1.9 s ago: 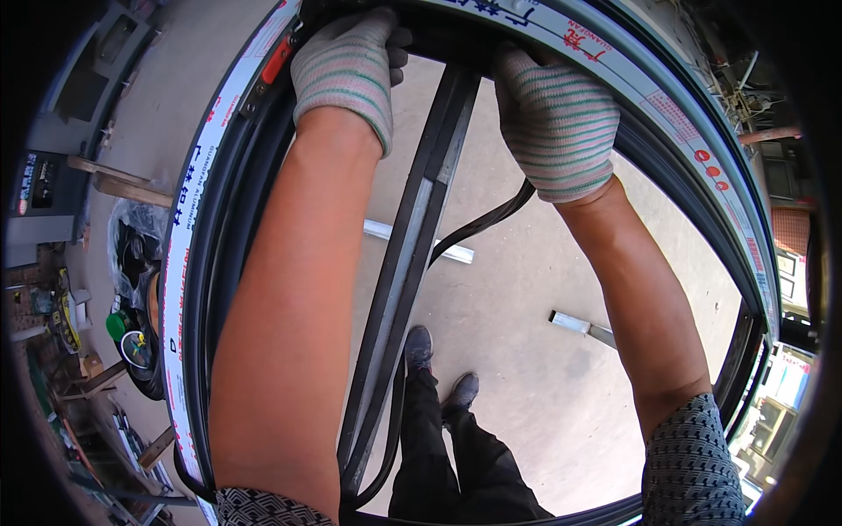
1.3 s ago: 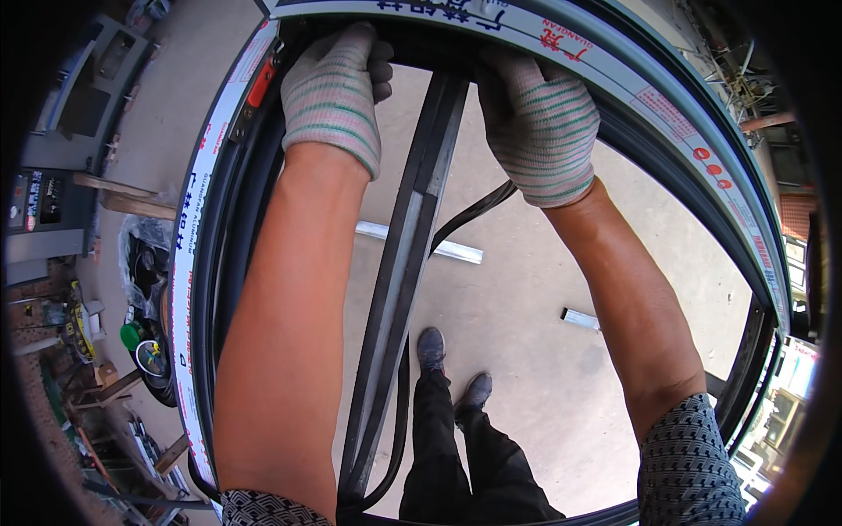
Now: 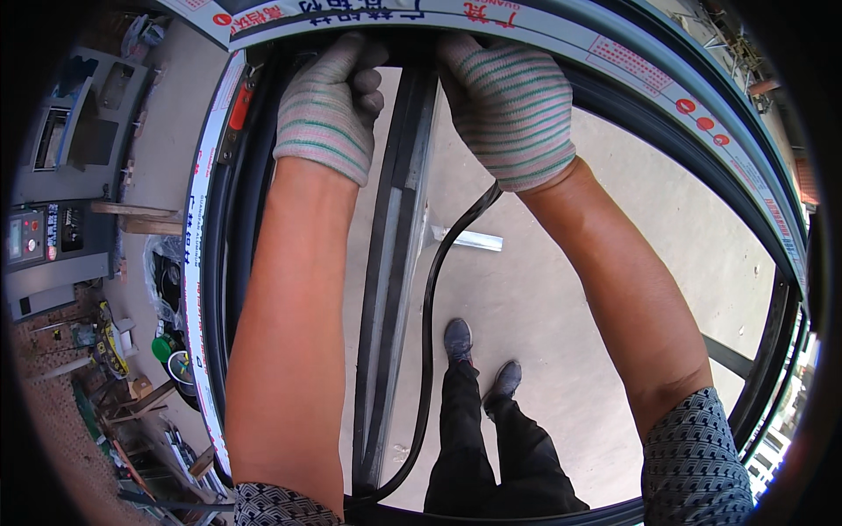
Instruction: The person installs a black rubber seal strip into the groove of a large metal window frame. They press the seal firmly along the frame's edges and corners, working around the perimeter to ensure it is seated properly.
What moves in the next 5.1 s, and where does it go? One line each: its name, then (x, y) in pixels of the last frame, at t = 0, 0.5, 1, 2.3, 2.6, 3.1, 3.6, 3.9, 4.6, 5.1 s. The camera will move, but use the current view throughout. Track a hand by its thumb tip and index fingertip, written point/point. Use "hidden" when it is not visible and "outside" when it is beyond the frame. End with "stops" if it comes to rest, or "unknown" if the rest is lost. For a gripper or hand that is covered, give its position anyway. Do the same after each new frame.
black rubber seal strip: (442, 250) (463, 256) (468, 261) (452, 268) (443, 268) (453, 268) (445, 265) (449, 262) (452, 270) (439, 274)
left hand: (358, 34)/(362, 39) (345, 39)/(352, 41) (360, 44)/(365, 55) (352, 44)/(362, 74) (353, 51)/(347, 72) (334, 32)/(337, 36) (328, 28)/(338, 32) (350, 39)/(359, 46) (343, 42)/(366, 31) (370, 28)/(378, 40)
right hand: (450, 60)/(438, 48) (502, 87)/(486, 57) (492, 76)/(473, 54) (483, 71)/(474, 52) (487, 73)/(476, 53) (495, 62)/(494, 60) (496, 54)/(491, 53) (495, 60)/(495, 63) (495, 66)/(485, 64) (474, 63)/(472, 48)

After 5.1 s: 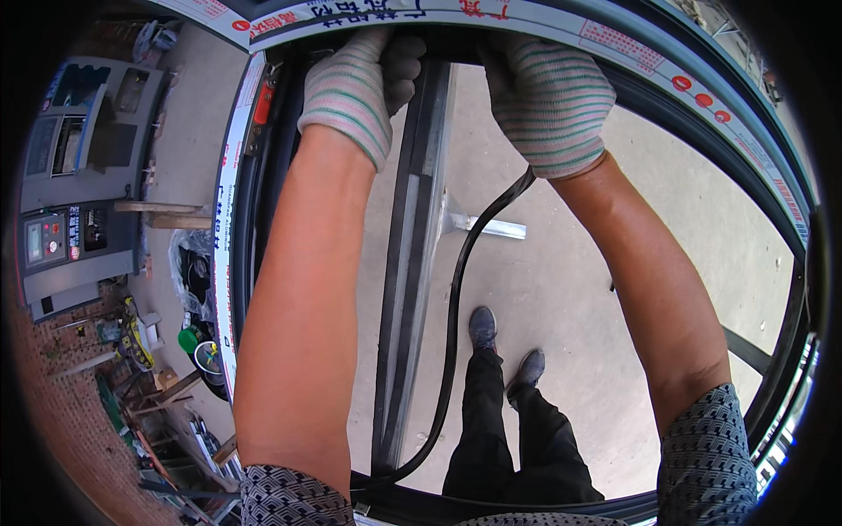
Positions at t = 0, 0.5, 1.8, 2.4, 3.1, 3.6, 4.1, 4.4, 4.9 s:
black rubber seal strip: (463, 256) (465, 261) (505, 201) (507, 187) (493, 195) (479, 213) stops
left hand: (387, 22)/(396, 33) (298, 119)/(274, 90) (434, 5)/(447, 34) (416, 6)/(438, 20) (408, 18)/(419, 30) (403, 21)/(418, 32) stops
right hand: (490, 53)/(487, 39) (507, 47)/(498, 29) (508, 29)/(510, 18) (522, 49)/(499, 13) (527, 43)/(533, 23) (525, 49)/(528, 45) stops

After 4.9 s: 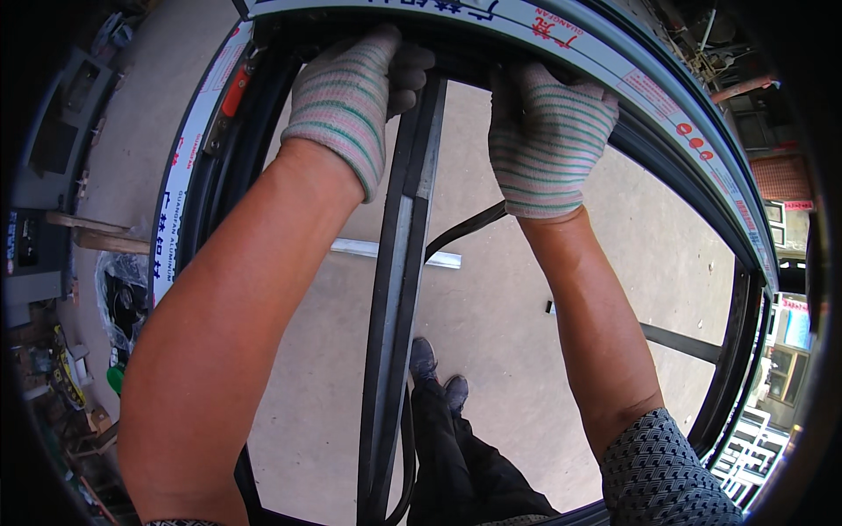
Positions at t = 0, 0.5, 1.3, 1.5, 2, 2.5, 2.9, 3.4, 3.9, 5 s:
black rubber seal strip: (445, 239) (443, 246) (440, 243) (442, 244) (439, 247) (438, 234) (438, 249) (434, 258) (449, 268) (451, 284)
left hand: (395, 32)/(403, 41) (393, 29)/(401, 44) (412, 29)/(418, 45) (412, 30)/(417, 44) (391, 31)/(402, 41) (399, 31)/(403, 42) (399, 31)/(402, 46) (399, 32)/(401, 46) (393, 28)/(406, 46) (409, 67)/(344, 56)
right hand: (506, 74)/(515, 71) (505, 75)/(512, 70) (504, 77)/(512, 65) (505, 79)/(512, 70) (499, 78)/(509, 68) (497, 66)/(514, 54) (493, 76)/(508, 62) (534, 115)/(538, 96) (537, 99)/(540, 86) (517, 87)/(524, 73)

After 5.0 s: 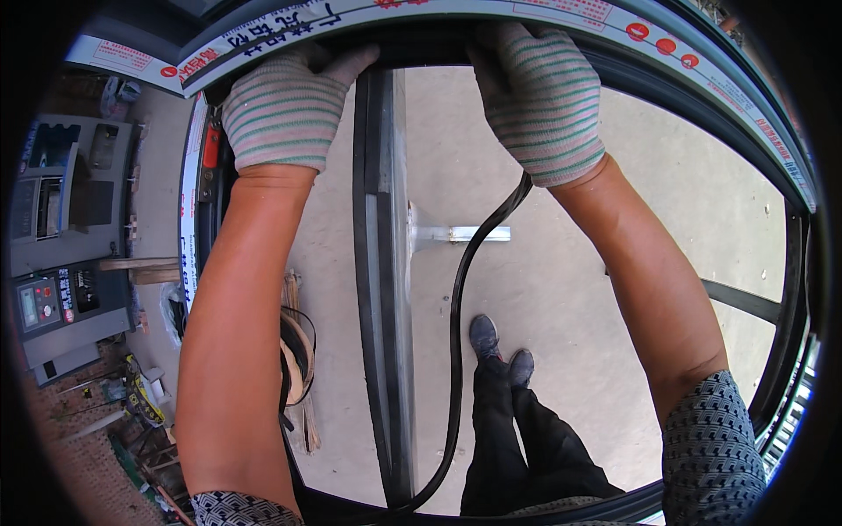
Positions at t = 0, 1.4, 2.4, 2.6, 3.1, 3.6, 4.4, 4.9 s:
black rubber seal strip: (466, 260) (487, 261) (498, 294) (501, 295) (488, 290) (480, 291) stops
left hand: (375, 63)/(319, 70) (335, 40)/(290, 32) (286, 92)/(219, 92) (271, 103)/(190, 109) (268, 47)/(303, 58) (254, 51)/(284, 49) (254, 52)/(273, 61) (265, 50)/(279, 61)
right hand: (481, 49)/(481, 33) (492, 42)/(490, 42) (503, 57)/(493, 41) (509, 61)/(499, 46) (501, 56)/(493, 49) (492, 46)/(492, 42) (482, 56)/(486, 53) (500, 55)/(502, 50)

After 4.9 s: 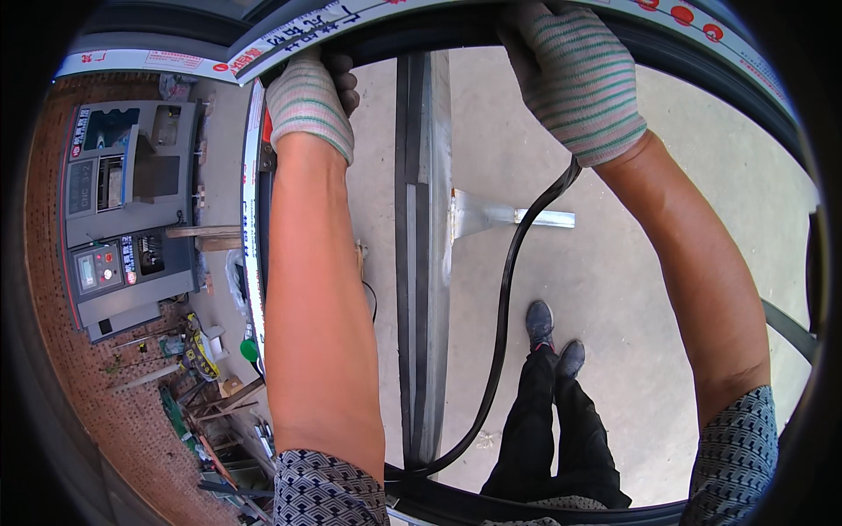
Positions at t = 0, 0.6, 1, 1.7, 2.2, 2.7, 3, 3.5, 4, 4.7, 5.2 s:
black rubber seal strip: (510, 263) (493, 254) (490, 254) (494, 248) (494, 250) (486, 253) (490, 253) (496, 259) (494, 255) (502, 260) (499, 262)
left hand: (310, 41)/(325, 49) (315, 57)/(316, 58) (333, 60)/(338, 52) (322, 54)/(326, 65) (315, 43)/(323, 51) (316, 47)/(331, 49) (306, 91)/(292, 90) (307, 70)/(286, 62) (301, 71)/(279, 56) (314, 65)/(284, 56) (307, 69)/(280, 62)
right hand: (524, 31)/(525, 26) (503, 28)/(499, 14) (514, 31)/(508, 14) (499, 32)/(489, 13) (510, 33)/(503, 15) (503, 35)/(499, 17) (505, 38)/(496, 19) (509, 36)/(497, 14) (487, 33)/(465, 10) (501, 33)/(476, 16) (484, 38)/(458, 22)

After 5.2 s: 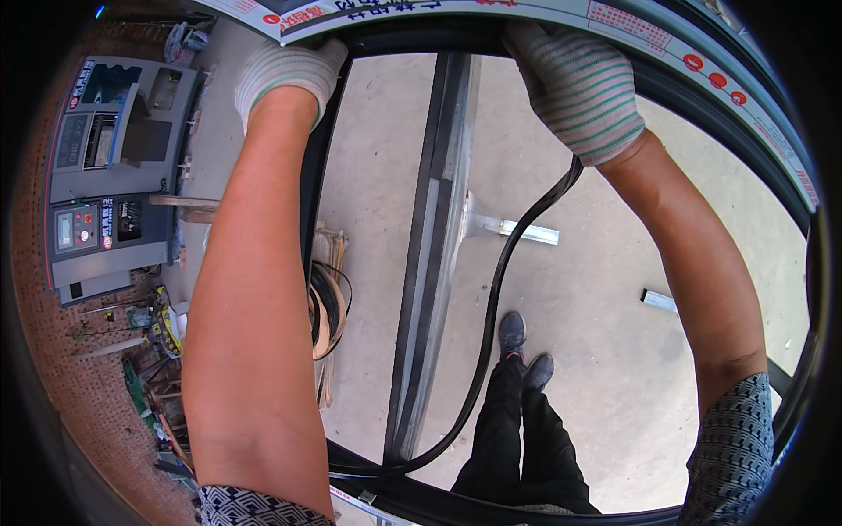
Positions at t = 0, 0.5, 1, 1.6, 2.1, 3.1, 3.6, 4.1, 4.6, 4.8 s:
black rubber seal strip: (503, 263) (490, 257) (489, 240) (524, 242) (549, 270) (549, 267) (528, 257) (544, 264) (524, 256) (523, 260)
left hand: (336, 41)/(307, 30) (369, 43)/(334, 33) (348, 33)/(323, 32) (348, 32)/(321, 31) (347, 37)/(307, 37) (467, 33)/(474, 47) (462, 29)/(474, 48) (459, 16)/(475, 32) (491, 25)/(511, 56) (486, 15)/(507, 49)
right hand: (528, 46)/(509, 25) (542, 51)/(533, 33) (534, 56)/(542, 43) (634, 124)/(648, 108) (640, 90)/(646, 88) (626, 94)/(628, 87) (621, 99)/(623, 91) (626, 97)/(630, 84) (626, 103)/(633, 98) (632, 99)/(639, 92)

